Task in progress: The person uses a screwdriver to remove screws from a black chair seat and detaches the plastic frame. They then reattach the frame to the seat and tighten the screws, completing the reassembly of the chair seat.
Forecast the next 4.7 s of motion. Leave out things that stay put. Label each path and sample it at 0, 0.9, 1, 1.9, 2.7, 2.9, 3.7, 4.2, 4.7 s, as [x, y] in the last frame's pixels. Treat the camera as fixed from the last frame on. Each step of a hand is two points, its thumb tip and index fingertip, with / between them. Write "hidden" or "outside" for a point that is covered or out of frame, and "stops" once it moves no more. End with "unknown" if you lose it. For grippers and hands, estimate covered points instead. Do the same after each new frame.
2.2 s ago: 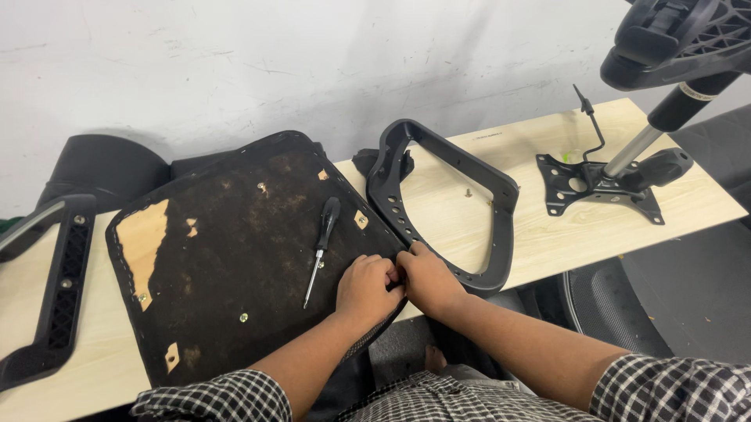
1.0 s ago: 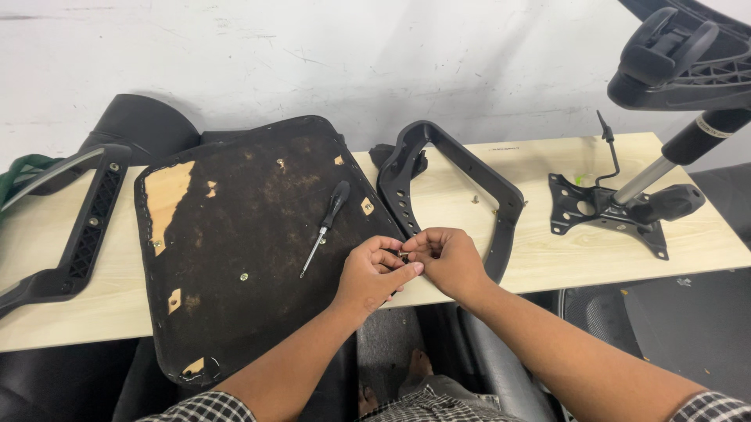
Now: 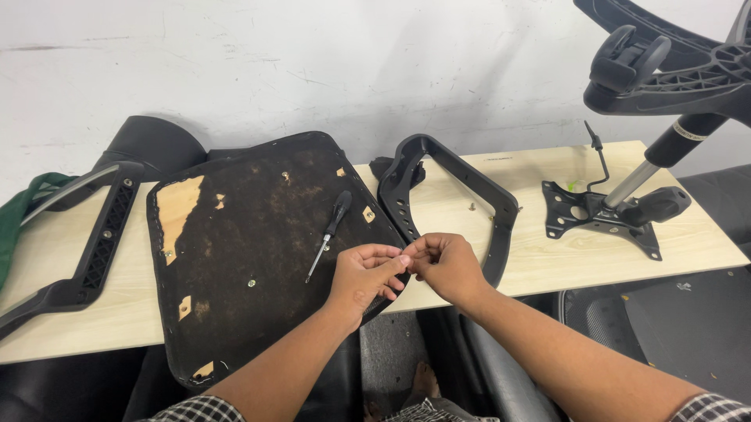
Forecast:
small metal screw: hidden hidden hidden [455, 238] [526, 223] [521, 224] [526, 235] stops
left hand: [406, 257]/[404, 256] [418, 240]/[417, 237] [420, 236]/[419, 237] [441, 243]/[444, 238] [471, 224]/[471, 227] [470, 225]/[470, 229] [445, 199]/[447, 203] [366, 207]/[370, 210] [260, 227]/[267, 229]
right hand: [406, 260]/[405, 261] [420, 238]/[418, 236] [423, 237]/[420, 234] [462, 243]/[458, 235] [529, 230]/[531, 226] [523, 230]/[526, 227] [475, 190]/[473, 187] [372, 205]/[371, 202] [265, 228]/[264, 228]

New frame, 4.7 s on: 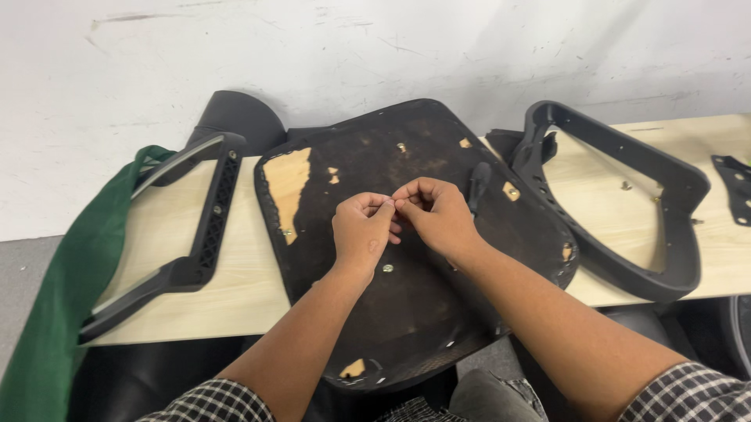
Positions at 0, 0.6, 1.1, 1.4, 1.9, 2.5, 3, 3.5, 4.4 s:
black plastic armrest frame: [217, 209] [217, 209] [217, 209] [217, 209] [234, 185] [232, 201] [251, 153] [341, 132] [416, 153]
left hand: [393, 201]/[397, 203] [373, 206]/[378, 204] [374, 202]/[378, 202] [348, 201]/[354, 203] [239, 210]/[225, 197] [227, 255]/[220, 244] [262, 212]/[250, 208] [323, 196]/[317, 181] [327, 201]/[324, 200]
right hand: [400, 201]/[397, 202] [383, 215]/[377, 207] [382, 203]/[375, 200] [356, 196]/[353, 198] [289, 208]/[290, 207] [261, 223]/[262, 221] [257, 202]/[242, 206] [313, 150]/[302, 173] [358, 156]/[367, 127]

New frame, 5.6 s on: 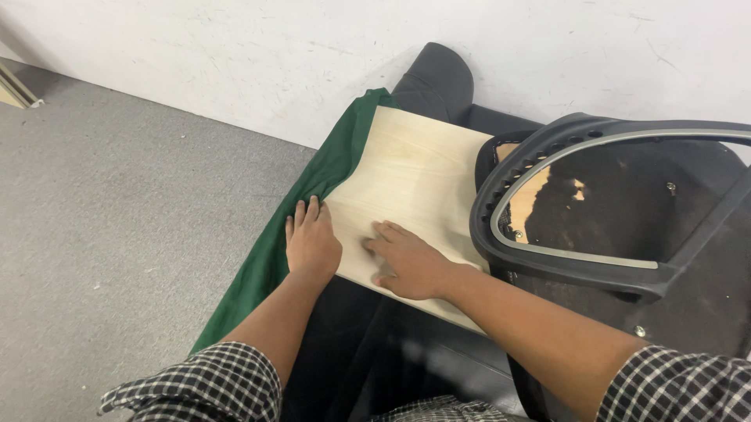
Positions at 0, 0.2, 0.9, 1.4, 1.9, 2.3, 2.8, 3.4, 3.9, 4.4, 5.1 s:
green cloth: [279, 234] [273, 245] [288, 220] [288, 220] [289, 231] [284, 240] [241, 317] [245, 332] [250, 340] [250, 350] [263, 347]
left hand: [324, 230]/[322, 203] [316, 232]/[317, 203] [303, 242]/[312, 214] [275, 237]/[277, 228] [275, 254]/[274, 245] [280, 259]/[275, 255] [291, 264]/[290, 261] [306, 271]/[309, 275] [336, 284]/[338, 286] [350, 287]/[345, 289] [368, 296]/[369, 301]
right hand: [375, 285]/[364, 241] [367, 309]/[355, 247] [405, 294]/[352, 260] [408, 298]/[352, 268] [408, 299]/[354, 267] [410, 306]/[355, 269] [408, 301]/[358, 268] [410, 299]/[359, 268] [408, 300]/[360, 269] stops

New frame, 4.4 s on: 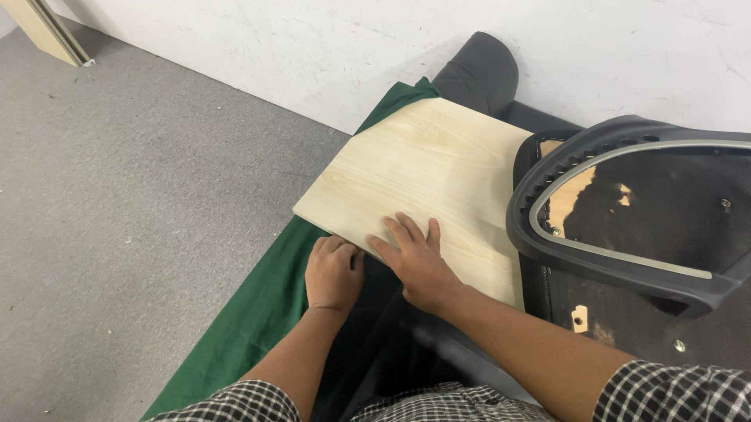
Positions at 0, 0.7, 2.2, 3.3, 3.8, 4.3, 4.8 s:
green cloth: [258, 305] [270, 306] [239, 304] stops
left hand: [361, 254]/[355, 256] [376, 266]/[377, 272] [546, 179]/[547, 181] [664, 344]/[650, 318] [633, 319]/[628, 319] [643, 333]/[650, 342] [684, 351]/[680, 349]
right hand: [416, 270]/[372, 238] [412, 273]/[373, 240] [594, 200]/[588, 177] [744, 374]/[720, 343] [733, 385]/[715, 345] outside outside

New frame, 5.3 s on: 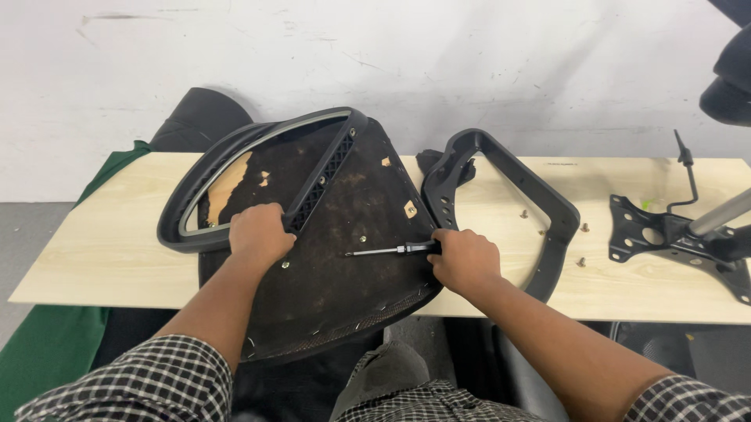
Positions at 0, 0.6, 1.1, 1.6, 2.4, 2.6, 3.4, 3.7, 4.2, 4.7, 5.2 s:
black plastic armrest frame: [323, 177] [363, 173] [368, 179] [362, 182] [349, 140] [335, 118] [187, 207] [196, 223] [200, 226] [210, 227] [192, 220]
left hand: [295, 241]/[281, 221] [360, 241]/[344, 233] [346, 259]/[325, 245] [336, 258]/[321, 250] [313, 220]/[308, 227] [311, 206]/[307, 207] [198, 218]/[225, 254] [225, 262]/[249, 281] [269, 273]/[288, 285] [313, 286]/[322, 290] [307, 286]/[318, 294]
right hand: [432, 261]/[436, 244] [426, 265]/[439, 258] [418, 258]/[439, 259] [456, 241]/[468, 249] [391, 227]/[393, 225] [366, 250]/[364, 247] [340, 246]/[335, 278] [343, 267]/[341, 284] [345, 269]/[346, 285] [348, 269]/[353, 280] [333, 274]/[335, 287]

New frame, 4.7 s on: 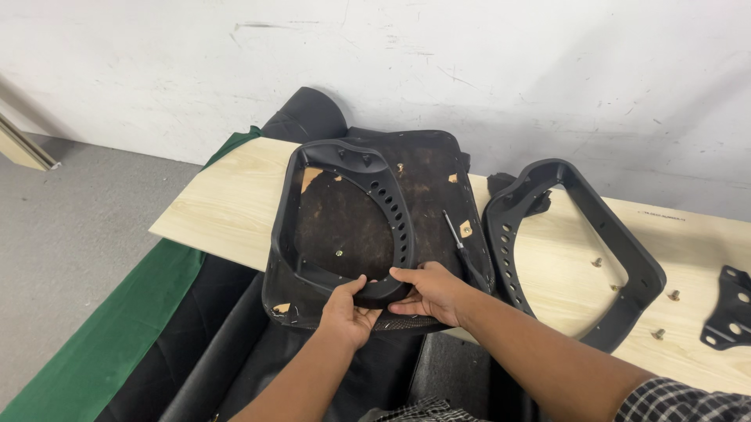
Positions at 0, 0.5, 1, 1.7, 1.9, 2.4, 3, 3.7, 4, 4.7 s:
black plastic armrest frame: [286, 207] [276, 199] [254, 199] [261, 197] [259, 198] [265, 196] [273, 201] [271, 200] [255, 195] [224, 175]
left hand: [361, 277]/[369, 283] [355, 275]/[364, 286] [329, 282]/[335, 287] [348, 272]/[360, 287] [359, 262]/[370, 277] [369, 257]/[386, 280] [324, 268]/[335, 294] [366, 274]/[375, 298] [346, 271]/[359, 286] [234, 272]/[250, 273]
right hand: [393, 268]/[397, 280] [379, 269]/[380, 282] [348, 278]/[357, 286] [372, 280]/[391, 269] [382, 277]/[397, 263] [389, 290]/[386, 252] [391, 305]/[392, 262] [376, 307]/[385, 269] [340, 324]/[343, 283] [290, 310]/[291, 253]

